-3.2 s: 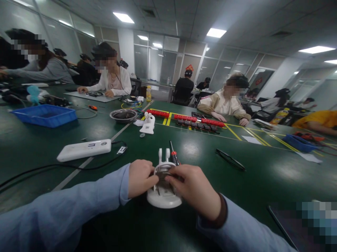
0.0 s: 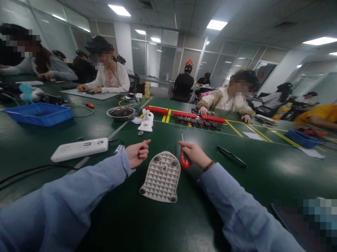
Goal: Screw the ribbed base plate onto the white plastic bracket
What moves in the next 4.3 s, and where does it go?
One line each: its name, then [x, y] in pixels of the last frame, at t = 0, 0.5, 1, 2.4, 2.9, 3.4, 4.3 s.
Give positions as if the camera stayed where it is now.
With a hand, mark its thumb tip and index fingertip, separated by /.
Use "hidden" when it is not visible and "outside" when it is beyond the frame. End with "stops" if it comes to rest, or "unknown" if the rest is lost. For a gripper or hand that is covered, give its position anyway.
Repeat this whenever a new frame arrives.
red and black screwdriver: [184, 155] [237, 125] [175, 168] [302, 122] [282, 129] [281, 134] [276, 139]
left hand: [147, 143]/[150, 142] [144, 134]/[147, 132] [148, 142]/[150, 148] [180, 143]/[181, 128] [175, 140]/[176, 135] [179, 158]/[181, 132] [178, 165]/[178, 147]
right hand: [183, 147]/[179, 141] [231, 118]/[230, 116] [171, 177]/[171, 158] unknown

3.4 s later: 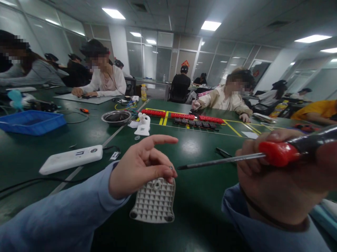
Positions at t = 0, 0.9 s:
red and black screwdriver: [290, 150] [283, 155]
left hand: [175, 171]/[176, 142] [173, 180]/[173, 159]
right hand: outside/[277, 143] [325, 144]/[267, 148]

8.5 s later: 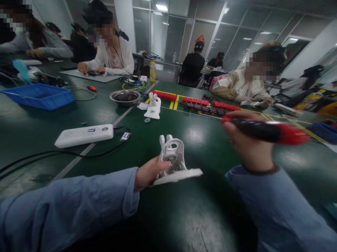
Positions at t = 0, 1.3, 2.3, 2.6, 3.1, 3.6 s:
white plastic bracket with ribbed base: [173, 164] [183, 173] [192, 151] [178, 150] [188, 140] [195, 136]
red and black screwdriver: [247, 127] [209, 158] stops
round grey metal washer: [171, 159] hidden hidden hidden [194, 204] [194, 204]
left hand: [172, 162]/[182, 162] [174, 175]/[188, 150] [169, 133]/[174, 132] [170, 157]/[184, 159] [174, 160]/[184, 171] [166, 157]/[160, 158]
right hand: [210, 130]/[214, 121] [215, 119]/[213, 132] [202, 126]/[199, 128] [192, 135]/[192, 126] [204, 126]/[202, 121] [212, 121]/[210, 118]

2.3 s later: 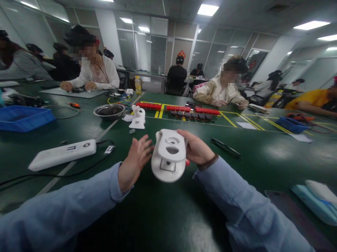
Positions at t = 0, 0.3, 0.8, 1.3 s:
white plastic bracket with ribbed base: [169, 155] [158, 155] [165, 145] [172, 141]
left hand: [143, 141]/[153, 140] [152, 164]/[165, 164] [156, 166]/[165, 175] [150, 164]/[144, 167]
right hand: [176, 131]/[174, 133] [165, 140]/[166, 132] [177, 131]/[177, 127] [183, 126]/[183, 124]

